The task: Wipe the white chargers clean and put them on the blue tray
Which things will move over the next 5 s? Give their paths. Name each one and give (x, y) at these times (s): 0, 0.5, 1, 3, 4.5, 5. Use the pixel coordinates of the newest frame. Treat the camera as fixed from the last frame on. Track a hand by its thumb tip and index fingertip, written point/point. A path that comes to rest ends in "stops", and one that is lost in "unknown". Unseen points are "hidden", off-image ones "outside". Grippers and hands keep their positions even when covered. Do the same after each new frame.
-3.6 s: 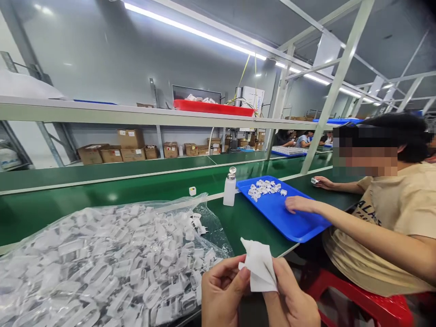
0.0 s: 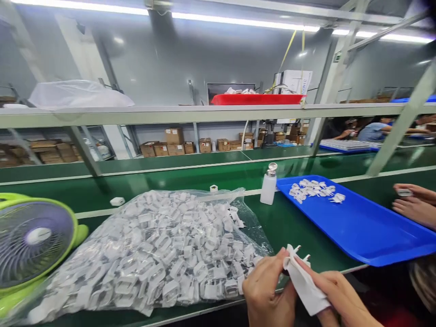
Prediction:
white wiping cloth: hidden hidden hidden (421, 262) hidden (359, 235)
white charger plug: (290, 261) (312, 275) (306, 275) (325, 209) (319, 206) (319, 206)
left hand: (296, 268)/(291, 253) (324, 301)/(298, 274) (318, 283)/(304, 269) (343, 210)/(334, 199) (363, 216)/(367, 224) (344, 212)/(346, 217)

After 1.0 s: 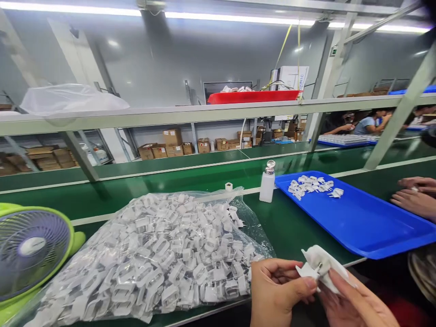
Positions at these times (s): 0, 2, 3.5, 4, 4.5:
white wiping cloth: hidden (426, 258) hidden (361, 233) (325, 221)
white charger plug: (309, 273) (326, 205) (320, 202) stops
left hand: (320, 283)/(306, 268) (344, 206)/(335, 194) (364, 213)/(369, 221) (345, 209)/(347, 214) (324, 220)/(317, 216)

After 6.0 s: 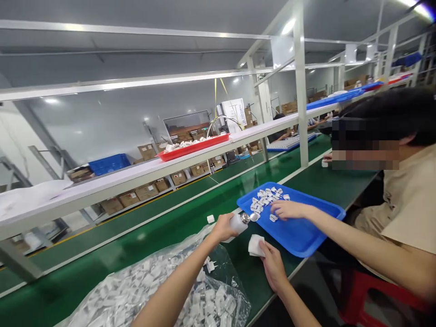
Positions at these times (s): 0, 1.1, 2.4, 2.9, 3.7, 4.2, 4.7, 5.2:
white wiping cloth: (256, 245) (260, 244) hidden (264, 240) (265, 241) (264, 240) (262, 242) (262, 246)
plastic bottle with metal pump cap: (238, 224) (238, 229) (242, 222) (241, 222) (244, 228) (239, 219) (234, 212) (235, 213)
left hand: (240, 224)/(237, 222) (240, 231)/(250, 218) (243, 227)/(253, 214) (242, 228)/(253, 215) (244, 232)/(250, 221) (246, 222)/(239, 215) (238, 206)/(233, 204) (218, 245)/(221, 240)

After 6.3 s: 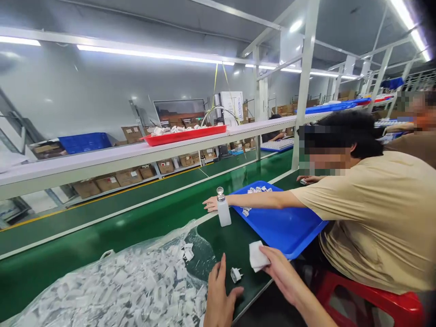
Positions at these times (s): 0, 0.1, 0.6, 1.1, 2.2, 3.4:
white wiping cloth: (258, 256) (262, 271) (240, 280) (239, 270) (290, 314) hidden
white charger plug: (236, 274) (236, 274) (236, 275) (236, 277) (260, 311) (260, 320)
left hand: (232, 288)/(226, 257) (232, 284)/(226, 261) (232, 287)/(241, 274) (234, 284)/(240, 273) outside/(259, 304) outside
right hand: (256, 245)/(252, 249) (256, 251)/(255, 257) (243, 289)/(232, 276) (238, 276)/(234, 283) (289, 307)/(282, 307) unknown

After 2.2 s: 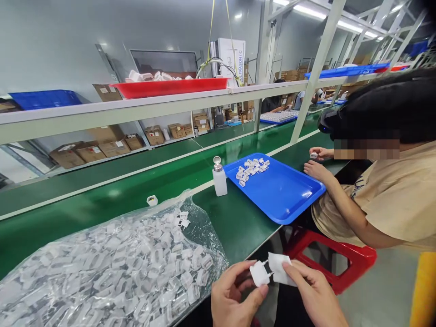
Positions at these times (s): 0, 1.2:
white charger plug: (259, 273) (260, 284)
left hand: (266, 285)/(255, 265) (271, 289)/(264, 288)

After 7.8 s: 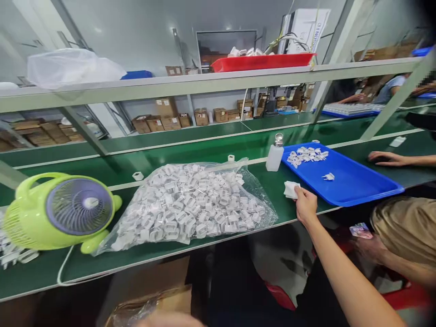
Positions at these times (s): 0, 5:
white wiping cloth: (292, 190) (277, 181)
right hand: (296, 186)/(295, 185) (279, 176)/(276, 176)

